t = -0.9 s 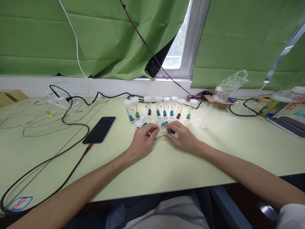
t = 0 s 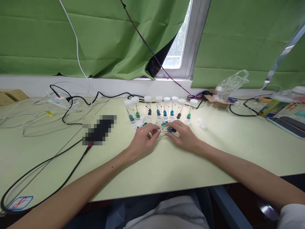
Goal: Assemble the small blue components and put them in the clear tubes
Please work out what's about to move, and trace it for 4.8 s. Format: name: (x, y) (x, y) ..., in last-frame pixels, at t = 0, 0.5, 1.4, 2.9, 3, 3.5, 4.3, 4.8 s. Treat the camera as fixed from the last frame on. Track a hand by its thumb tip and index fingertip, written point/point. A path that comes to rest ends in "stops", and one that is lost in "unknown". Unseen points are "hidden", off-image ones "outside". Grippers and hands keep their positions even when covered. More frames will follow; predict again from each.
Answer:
left hand: (160, 131)/(161, 132) (158, 133)/(161, 133) (161, 131)/(160, 136) (160, 130)/(156, 135) (160, 130)/(156, 135) (162, 132)/(157, 138) (162, 134)/(159, 140) (160, 135)/(159, 142)

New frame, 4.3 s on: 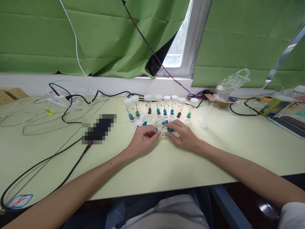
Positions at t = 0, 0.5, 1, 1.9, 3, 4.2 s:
left hand: (161, 133)/(158, 139) (160, 134)/(159, 141) (161, 133)/(161, 137) (159, 127)/(159, 135) (160, 129)/(160, 137) (162, 129)/(159, 138)

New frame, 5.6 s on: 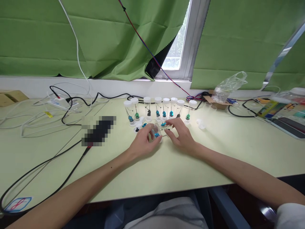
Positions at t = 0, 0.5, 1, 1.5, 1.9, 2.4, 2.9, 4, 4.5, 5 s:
clear plastic tube: (159, 130) (155, 129) (155, 129) (155, 129) (154, 130) (152, 127) (150, 126) (157, 130) (159, 133) (160, 133)
blue component with metal pins: (157, 135) (154, 134) (154, 134) (154, 134) (154, 134) (152, 132) (151, 132) (150, 135) (152, 137) (153, 138)
left hand: (161, 136)/(157, 135) (158, 134)/(154, 134) (160, 136)/(155, 135) (160, 136)/(156, 135) (159, 134)/(155, 134) (158, 132)/(153, 133) (156, 132)/(153, 132) (151, 137)/(153, 136) (151, 140)/(153, 138) (153, 140)/(156, 139)
right hand: (167, 130)/(164, 125) (166, 134)/(163, 134) (166, 134)/(166, 136) (166, 134)/(166, 136) (166, 135)/(167, 137) (167, 134)/(166, 136) (167, 131)/(167, 134) (173, 126)/(171, 128) (177, 124)/(174, 125) (171, 128)/(170, 128)

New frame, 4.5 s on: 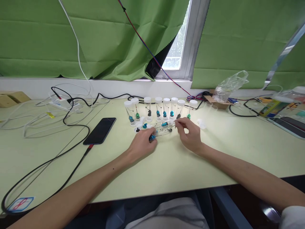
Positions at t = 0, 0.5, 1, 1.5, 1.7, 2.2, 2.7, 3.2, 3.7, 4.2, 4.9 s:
left hand: (152, 140)/(154, 138) (154, 140)/(156, 139) (154, 140)/(156, 139) (154, 140)/(156, 139) (154, 139)/(156, 139) (155, 139)/(156, 139) (155, 140)/(156, 140) (156, 141)/(155, 141) (158, 137)/(157, 138) (166, 138)/(161, 140) (165, 140)/(166, 138)
right hand: (178, 124)/(175, 125) (172, 128)/(170, 128) (172, 128)/(169, 129) (173, 130)/(169, 128) (174, 129)/(170, 127) (173, 131)/(169, 128) (175, 128)/(170, 128) (174, 129)/(171, 130) (175, 130)/(171, 124) (167, 135)/(166, 125) (162, 141)/(161, 131)

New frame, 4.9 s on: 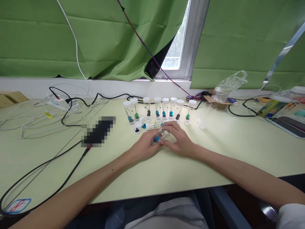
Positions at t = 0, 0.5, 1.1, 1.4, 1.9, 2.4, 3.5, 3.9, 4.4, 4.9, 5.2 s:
clear plastic tube: (161, 135) (166, 132) (164, 128) (163, 129) (163, 128) (163, 128) (162, 130) (161, 131) (158, 134) (158, 134) (159, 136)
blue component with metal pins: (157, 139) (160, 136) (163, 132) (163, 133) (163, 132) (163, 132) (162, 134) (161, 135) (158, 138) (157, 138) (158, 140)
white tube cap: hidden hidden hidden hidden (147, 126) (147, 126) (147, 124) (148, 120) (148, 119) (155, 122) (158, 123)
left hand: (164, 140)/(165, 138) (162, 141)/(164, 127) (147, 126)/(150, 121) (145, 127)/(144, 119) (142, 128)/(145, 123) (141, 126)/(145, 123) (151, 125)/(152, 120) (152, 125)/(150, 117) (148, 123)/(146, 118) (154, 126)/(153, 120) (155, 129)/(159, 122)
right hand: (161, 141)/(160, 131) (166, 133)/(168, 127) (162, 136)/(164, 127) (162, 138)/(163, 129) (162, 138)/(163, 129) (162, 138)/(163, 129) (161, 141)/(161, 130) (159, 143)/(159, 132) (156, 146)/(157, 137) (156, 147)/(160, 140) (156, 149)/(161, 143)

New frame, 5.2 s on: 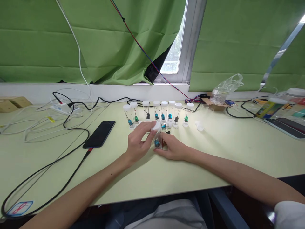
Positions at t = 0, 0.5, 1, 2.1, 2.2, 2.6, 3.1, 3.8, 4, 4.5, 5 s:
blue component with metal pins: (157, 142) (158, 145) hidden hidden hidden (149, 142) (151, 139) (152, 142) (153, 143) stops
white tube cap: (156, 126) (158, 128) (156, 125) (166, 132) (166, 133) (166, 133) (167, 131) (168, 134) (171, 136) (169, 134) (169, 134)
left hand: (154, 132)/(157, 125) (159, 135)/(159, 125) (160, 137)/(157, 121) (160, 143)/(165, 127) (160, 142)/(162, 128) (162, 141)/(162, 132) (154, 128)/(156, 134) (161, 144)/(161, 138) (163, 146)/(162, 139) (164, 147)/(163, 140) (166, 147)/(164, 141)
right hand: (156, 151)/(160, 145) (156, 152)/(160, 146) (158, 144)/(159, 141) (166, 133)/(161, 128) (166, 134)/(161, 128) (165, 136)/(161, 131) (165, 131)/(165, 130) (167, 134)/(164, 136) (166, 134)/(169, 139) (168, 133)/(172, 140) (170, 132)/(170, 140)

